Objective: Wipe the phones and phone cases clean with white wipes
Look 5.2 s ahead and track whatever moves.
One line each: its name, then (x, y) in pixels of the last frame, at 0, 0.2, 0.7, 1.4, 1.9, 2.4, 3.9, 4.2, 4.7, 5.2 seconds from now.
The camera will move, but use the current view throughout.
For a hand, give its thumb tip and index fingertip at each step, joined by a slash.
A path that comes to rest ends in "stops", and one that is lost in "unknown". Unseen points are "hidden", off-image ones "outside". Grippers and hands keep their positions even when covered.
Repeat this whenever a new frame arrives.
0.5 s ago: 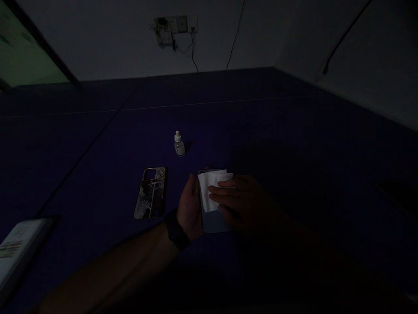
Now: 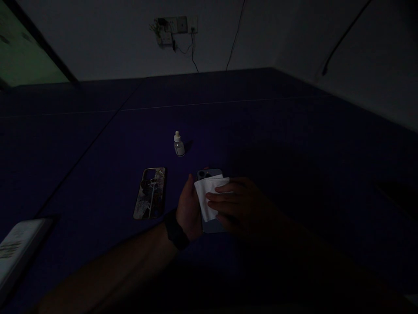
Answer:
white wipe: (211, 196) (215, 190) (210, 195) (212, 192) (213, 188) (214, 190) stops
right hand: (219, 212)/(207, 205) (221, 206)/(208, 201) (219, 213)/(204, 205) (220, 208)/(207, 202) (219, 207)/(206, 196) (221, 206)/(208, 198) (219, 214)/(204, 200) stops

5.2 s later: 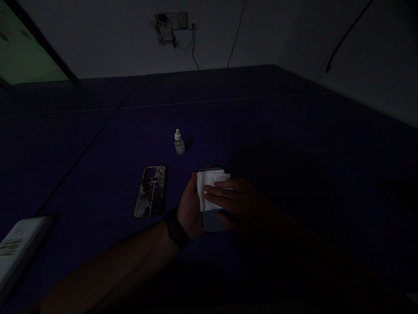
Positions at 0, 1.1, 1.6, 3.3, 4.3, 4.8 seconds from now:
white wipe: (212, 189) (212, 190) (212, 189) (216, 191) (212, 192) (226, 183)
left hand: (197, 173)/(218, 172) (197, 174)/(216, 174) (198, 172)/(217, 172) (193, 171)/(216, 167) (203, 173)/(220, 173) (208, 176)/(229, 191)
right hand: (220, 211)/(205, 198) (220, 211)/(204, 198) (220, 213)/(204, 199) (224, 204)/(213, 204) (224, 205)/(211, 203) (234, 187)/(230, 187)

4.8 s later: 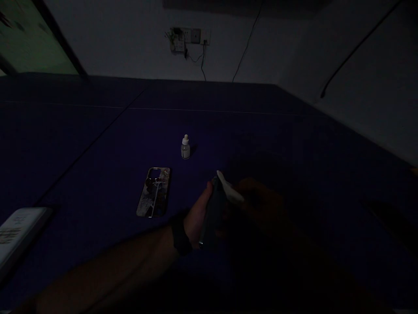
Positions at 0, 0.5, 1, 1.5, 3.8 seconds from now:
blue-gray smartphone: (213, 210) (218, 219) (217, 219) (219, 220) (213, 220)
white wipe: (229, 189) (219, 205) (222, 206) (230, 203) (219, 198)
left hand: (212, 181)/(230, 197) (228, 190)/(239, 204) (227, 188)/(239, 204) (235, 194)/(239, 192) (225, 192)/(226, 211)
right hand: (237, 194)/(232, 194) (223, 221)/(211, 203) (231, 216)/(216, 207) (236, 214)/(221, 210) (233, 215)/(216, 200)

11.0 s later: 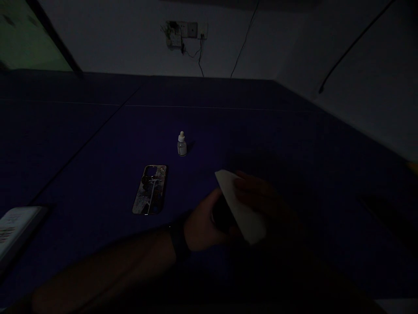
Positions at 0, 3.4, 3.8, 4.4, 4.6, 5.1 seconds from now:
white wipe: (240, 207) (239, 211) (234, 187) (226, 194) (239, 178) (235, 193)
right hand: (235, 228)/(236, 195) (248, 227)/(229, 199) (238, 208)/(227, 181) (236, 213)/(221, 188) (247, 194)/(233, 172) (241, 214)/(229, 188)

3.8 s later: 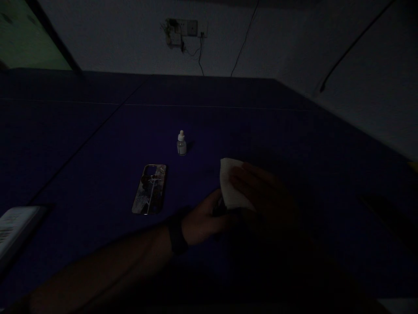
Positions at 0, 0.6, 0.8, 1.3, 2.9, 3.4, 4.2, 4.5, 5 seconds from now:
white wipe: (235, 186) (227, 194) (240, 177) (236, 193) (229, 190) (233, 194) (249, 180) (240, 191) (236, 191)
left hand: (247, 221)/(243, 194) (248, 219)/(246, 195) (244, 219)/(238, 200) (249, 230)/(245, 202) (246, 216)/(243, 188) (249, 228)/(244, 187) (250, 231)/(241, 202) (251, 235)/(245, 191) (252, 233)/(246, 189)
right hand: (238, 208)/(228, 180) (237, 213)/(222, 188) (248, 194)/(234, 171) (242, 214)/(230, 188) (237, 212)/(221, 187) (239, 216)/(224, 188) (257, 191)/(243, 167) (248, 213)/(233, 183) (242, 213)/(228, 186)

